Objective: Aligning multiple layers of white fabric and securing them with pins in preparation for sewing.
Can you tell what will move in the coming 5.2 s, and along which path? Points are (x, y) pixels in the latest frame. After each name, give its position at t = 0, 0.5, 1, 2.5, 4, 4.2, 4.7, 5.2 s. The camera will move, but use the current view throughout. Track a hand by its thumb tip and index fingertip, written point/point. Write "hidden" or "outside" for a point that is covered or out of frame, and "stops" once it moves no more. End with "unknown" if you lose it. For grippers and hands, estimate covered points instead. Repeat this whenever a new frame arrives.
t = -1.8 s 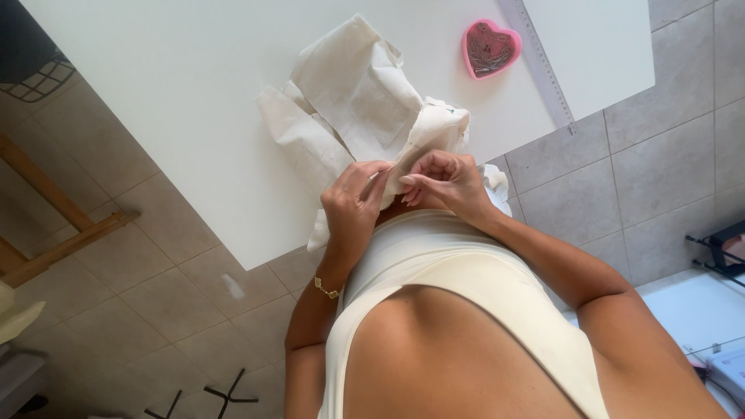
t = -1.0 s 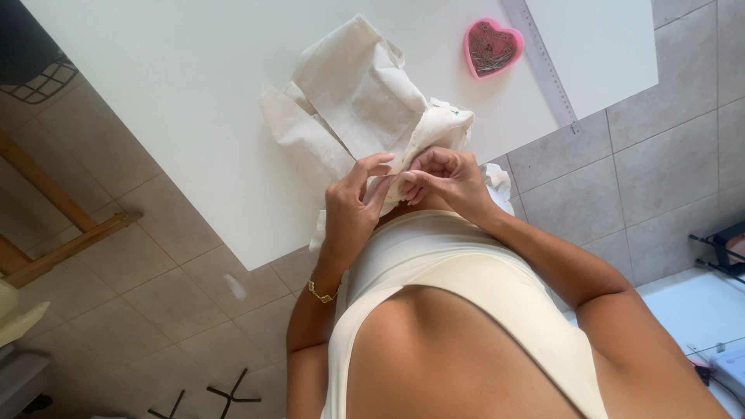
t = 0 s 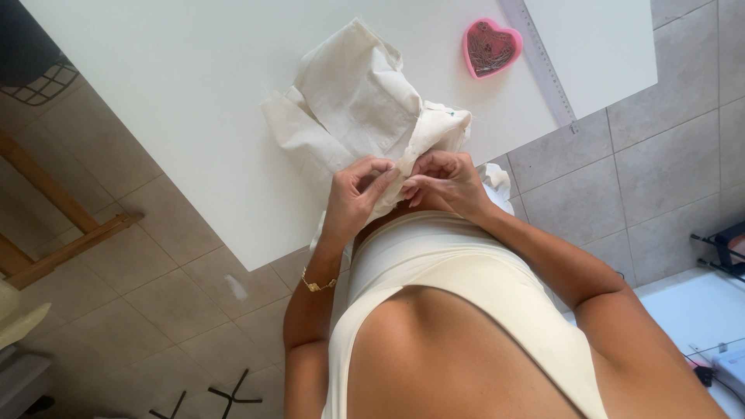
white fabric garment: (367, 125) (366, 129) (364, 117) (341, 107) (348, 109) stops
left hand: (397, 171)/(401, 172) (393, 174)/(398, 168) (367, 197)/(348, 196) (333, 173)/(332, 184) (349, 171)/(352, 165) (349, 171)/(354, 171) (350, 170)/(353, 165) (351, 169)/(352, 161)
right hand: (408, 183)/(410, 180) (414, 136)/(411, 128) (409, 71)/(442, 65) (341, 114)/(356, 102) (501, 53)/(504, 41) stops

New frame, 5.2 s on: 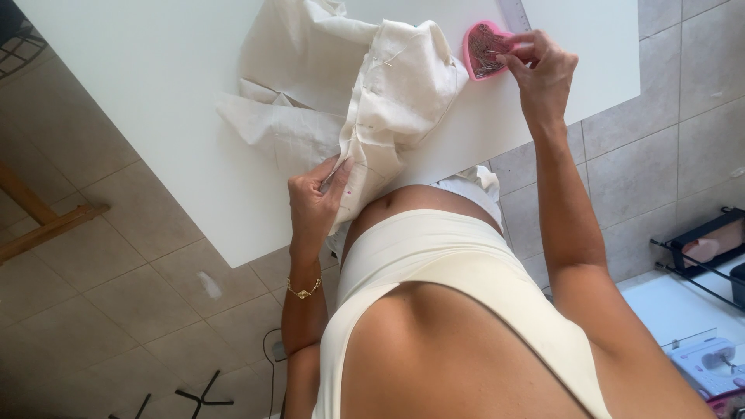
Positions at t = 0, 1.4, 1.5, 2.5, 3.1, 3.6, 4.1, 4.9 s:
metal sewing pin: (494, 54) (356, 163) (355, 164) (360, 168) hidden hidden hidden hidden
left hand: (351, 165)/(350, 158) (346, 156)/(348, 155) (345, 157)/(348, 154) (354, 157)/(352, 148) (354, 166)/(357, 145) (365, 211)/(347, 209) (376, 189)/(359, 194) (336, 190)/(331, 208)
right hand: (496, 54)/(505, 50) (367, 165)/(372, 164) (363, 163)/(368, 163) (368, 164)/(371, 161) (375, 182)/(372, 136) (379, 150)/(387, 140) (378, 173)/(374, 157) (490, 58)/(506, 51)

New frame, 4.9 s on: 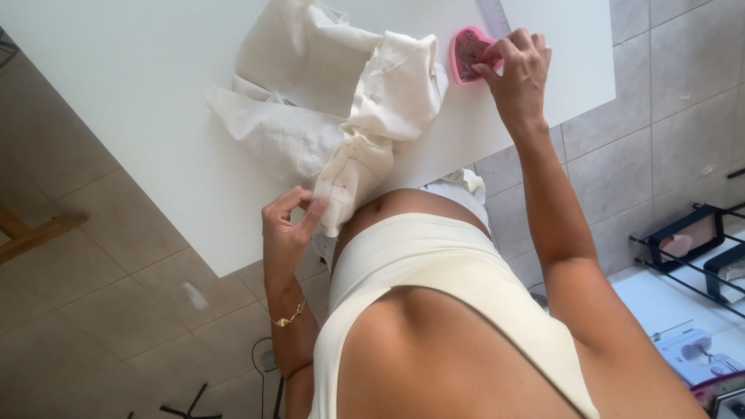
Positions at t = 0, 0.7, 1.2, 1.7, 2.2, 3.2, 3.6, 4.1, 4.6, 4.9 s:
metal sewing pin: hidden hidden hidden hidden (480, 60) (476, 66) (345, 206) stops
left hand: (327, 199)/(323, 217) (331, 197)/(328, 216) (333, 197)/(327, 217) (333, 197)/(327, 218) (334, 197)/(328, 218) (333, 200)/(331, 214) (327, 196)/(337, 210) (341, 200)/(343, 199) (344, 199)/(345, 196) (346, 199)/(342, 193)
right hand: (475, 67)/(490, 60) (467, 72)/(487, 60) (486, 67)/(490, 64) (486, 62)/(486, 57) (486, 62)/(482, 56) (478, 68)/(483, 58) (355, 206)/(363, 208) stops

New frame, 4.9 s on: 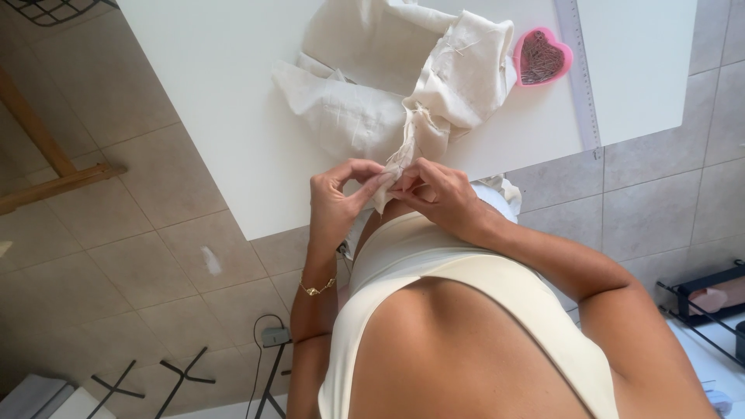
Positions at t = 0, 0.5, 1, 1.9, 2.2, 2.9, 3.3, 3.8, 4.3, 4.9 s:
white fabric garment: (406, 93) (407, 96) (402, 98) (373, 116) (376, 114) (395, 130) (390, 121) (417, 116) (400, 177) (447, 193)
left hand: (392, 176)/(388, 170) (381, 189)/(388, 164) (379, 189)/(378, 177) (283, 153)/(300, 179) (299, 166)/(304, 173) (328, 215)/(333, 217) (335, 204)/(337, 207) (369, 202)/(371, 212) (415, 245)/(411, 238) (386, 236)/(374, 234)
right hand: (398, 191)/(407, 188) (396, 194)/(402, 184) (449, 25)/(442, 25) (444, 104)/(463, 108) (457, 100)/(464, 103) (495, 126)/(497, 134) (518, 125)/(510, 119) (415, 61)/outside (392, 180)/(336, 146) (519, 244)/(514, 222)

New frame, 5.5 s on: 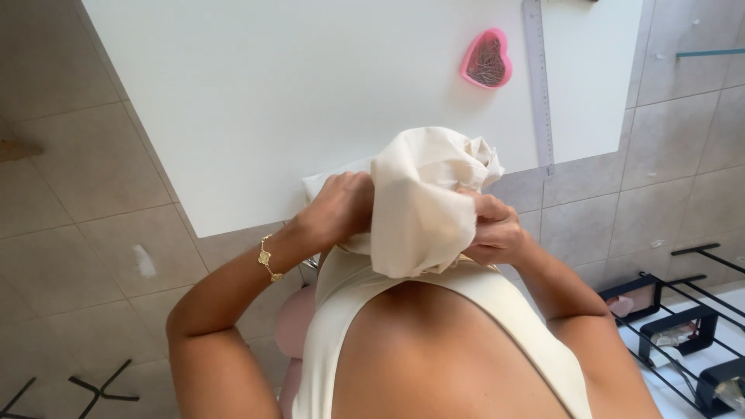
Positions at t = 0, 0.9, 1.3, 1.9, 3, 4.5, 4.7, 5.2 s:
white fabric garment: (421, 200) (364, 85) (379, 61) (308, 77) (380, 132) (383, 153) (377, 132) (356, 99)
left hand: (372, 200)/(371, 202) (438, 195)/(440, 177) (405, 183)/(400, 176) (269, 117)/(254, 114) (319, 186)/(323, 198) (312, 205)/(300, 204) (288, 201)/(280, 203) (335, 182)/(328, 164)
right hand: (446, 239)/(454, 245) (394, 139)/(390, 100) (360, 131)/(356, 68) (377, 137)/(358, 127) (434, 109)/(431, 92) (468, 151)/(481, 150) (473, 130)/(466, 133) (438, 107)/(426, 105)

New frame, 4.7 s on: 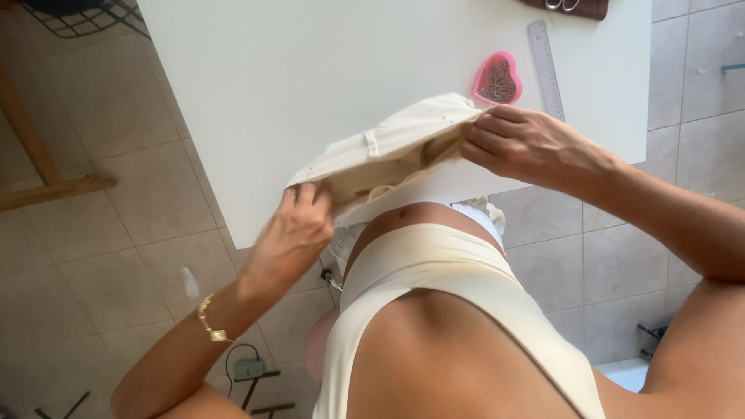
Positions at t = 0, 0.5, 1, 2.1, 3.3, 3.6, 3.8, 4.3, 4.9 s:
white fabric garment: (390, 154) (374, 128) (384, 116) (382, 153) (411, 177) (411, 180) (409, 171) (397, 153) (396, 173)
left hand: (313, 216)/(307, 219) (355, 200)/(349, 184) (325, 190)/(335, 196) (360, 198)/(326, 188) (392, 233)/(387, 231) (387, 235)/(383, 235) (387, 214)/(386, 203) (403, 210)/(390, 211) (351, 233)/(326, 227)
right hand: (476, 147)/(469, 150) (448, 132)/(437, 130) (440, 132)/(435, 137) (430, 137)/(425, 124) (438, 206)/(449, 217) (441, 212)/(451, 222) (427, 202)/(435, 206) (420, 191)/(436, 185) (458, 161)/(481, 151)

